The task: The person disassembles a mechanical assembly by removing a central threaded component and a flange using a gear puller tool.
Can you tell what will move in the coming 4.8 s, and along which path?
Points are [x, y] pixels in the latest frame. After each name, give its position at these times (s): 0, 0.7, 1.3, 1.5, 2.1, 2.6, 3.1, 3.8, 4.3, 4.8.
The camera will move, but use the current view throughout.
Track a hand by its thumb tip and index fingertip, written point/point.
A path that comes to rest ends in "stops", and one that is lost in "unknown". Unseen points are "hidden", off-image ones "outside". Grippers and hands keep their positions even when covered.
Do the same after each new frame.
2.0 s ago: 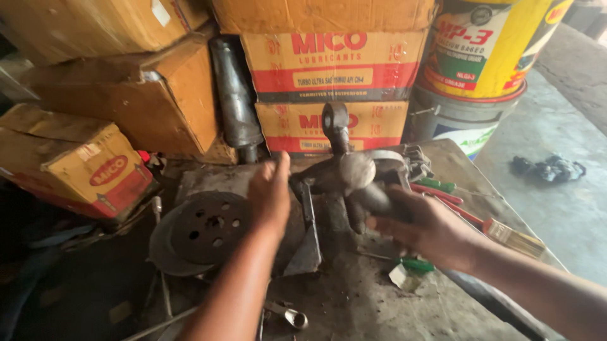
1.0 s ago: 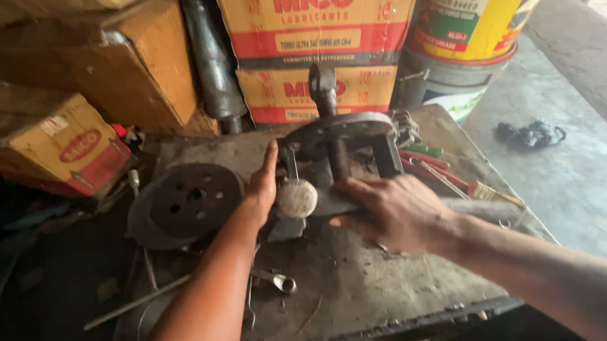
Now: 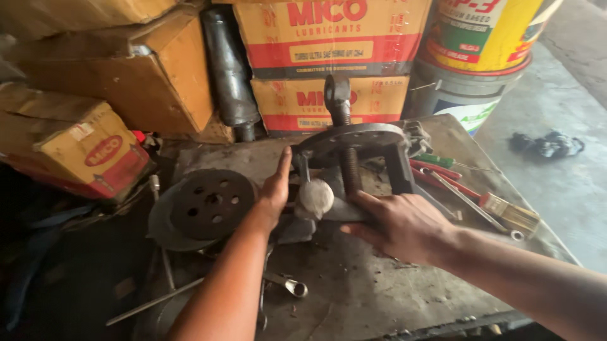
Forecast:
long-handled hammer: [384, 212] [391, 214] [379, 211] [385, 211] [382, 197] [432, 170] [443, 191] [441, 164] [445, 166] [446, 166]
gear puller with threaded eye screw: [348, 156] [346, 155] [344, 158] [345, 158] [342, 138] [340, 157] [346, 162] [345, 155] stops
left hand: [284, 151]/[284, 174] [284, 150]/[287, 176] [283, 151]/[285, 178] [283, 151]/[289, 179] [281, 141]/[286, 165] [345, 159]/[340, 163] [325, 166]/[344, 171] [334, 147]/[344, 156] [328, 148]/[345, 156] [310, 150]/[324, 154]
right hand: [348, 231]/[350, 197] [346, 231]/[347, 193] [337, 226]/[341, 194] [340, 228]/[343, 189] [335, 214]/[341, 181] [397, 181]/[411, 151] [392, 209]/[389, 184] [383, 191]/[366, 161] [386, 198]/[367, 165] [384, 185]/[374, 154]

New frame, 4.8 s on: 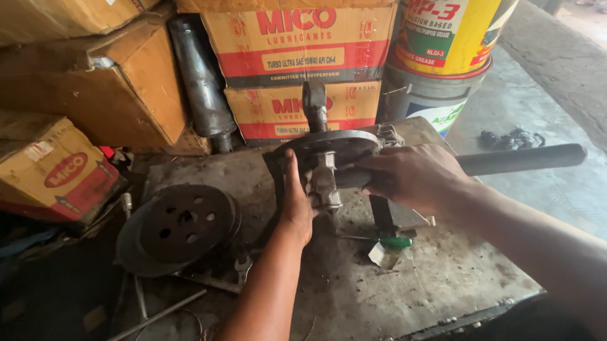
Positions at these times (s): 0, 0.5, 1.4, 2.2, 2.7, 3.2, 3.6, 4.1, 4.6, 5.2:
long-handled hammer: [422, 170] [424, 175] [421, 172] [416, 172] [419, 179] [429, 167] [481, 159] [450, 194] [438, 184] [438, 184]
left hand: [287, 159]/[303, 162] [281, 156]/[310, 156] [280, 159]/[324, 168] [288, 160]/[298, 162] [286, 151]/[316, 162] [288, 158]/[321, 169] [292, 161]/[307, 161] [312, 160]/[322, 159] [321, 157]/[329, 168] [320, 155]/[327, 166]
right hand: [362, 192]/[351, 161] [368, 208]/[352, 178] [364, 204]/[351, 174] [370, 194]/[362, 171] [371, 211]/[361, 179] [390, 187]/[389, 158] [448, 136]/[453, 135] [429, 154]/[439, 151] [341, 204]/[342, 196] [326, 167]/[353, 160]

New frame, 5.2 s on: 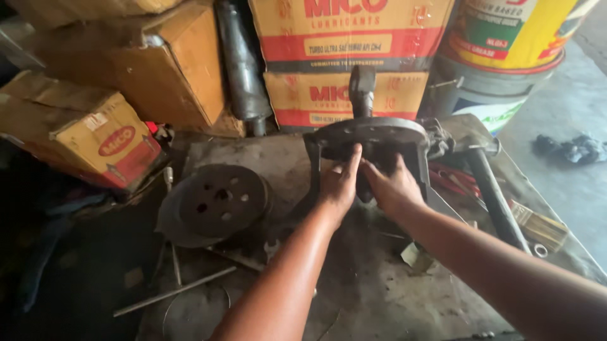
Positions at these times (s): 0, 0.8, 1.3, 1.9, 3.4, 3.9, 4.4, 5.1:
left hand: [357, 146]/[361, 158] [360, 152]/[361, 157] [361, 156]/[363, 159] [361, 151]/[368, 154] [363, 152]/[364, 157] [364, 154]/[368, 153] [366, 156]/[369, 154] [364, 159]/[368, 163]
right hand: [361, 159]/[390, 153] [364, 165]/[356, 174] [363, 158]/[358, 170] [368, 153]/[357, 170] [360, 161]/[365, 167] [375, 154]/[361, 167] [367, 150]/[364, 170] [367, 149]/[363, 162]

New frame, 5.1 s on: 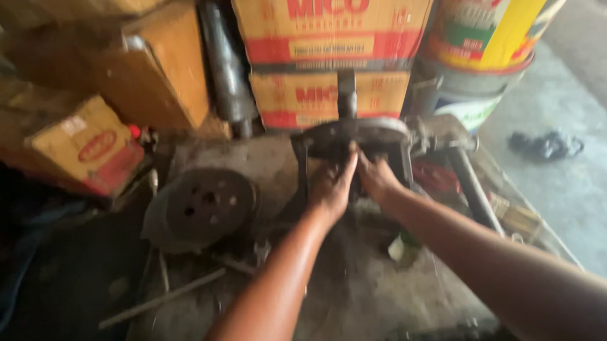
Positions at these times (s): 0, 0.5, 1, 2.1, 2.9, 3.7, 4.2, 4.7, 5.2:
left hand: [351, 159]/[355, 163] [362, 176]/[341, 170] [364, 176]/[342, 165] [364, 182]/[335, 166] [358, 176]/[340, 168] [363, 190]/[342, 172] [352, 189]/[353, 196] [357, 192]/[351, 195] [362, 190]/[343, 181]
right hand: [354, 149]/[351, 162] [355, 151]/[350, 164] [357, 147]/[349, 163] [354, 150]/[346, 163] [352, 154]/[344, 173] [344, 164]/[344, 166] [354, 160]/[344, 167] [352, 160]/[343, 168] [346, 165]/[345, 167]

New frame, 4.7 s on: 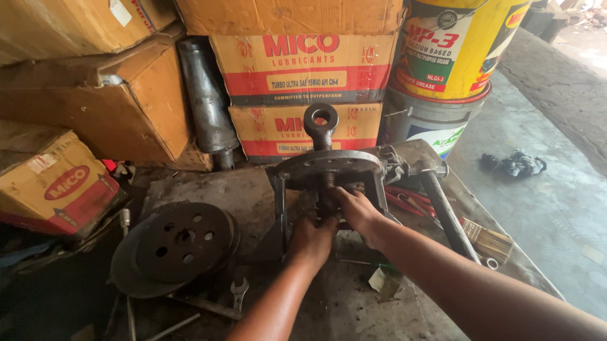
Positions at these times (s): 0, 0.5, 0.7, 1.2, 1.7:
left hand: [336, 219]/[331, 223] [340, 217]/[322, 208] [336, 212]/[329, 212] [344, 220]/[329, 220] [343, 221]/[324, 217]

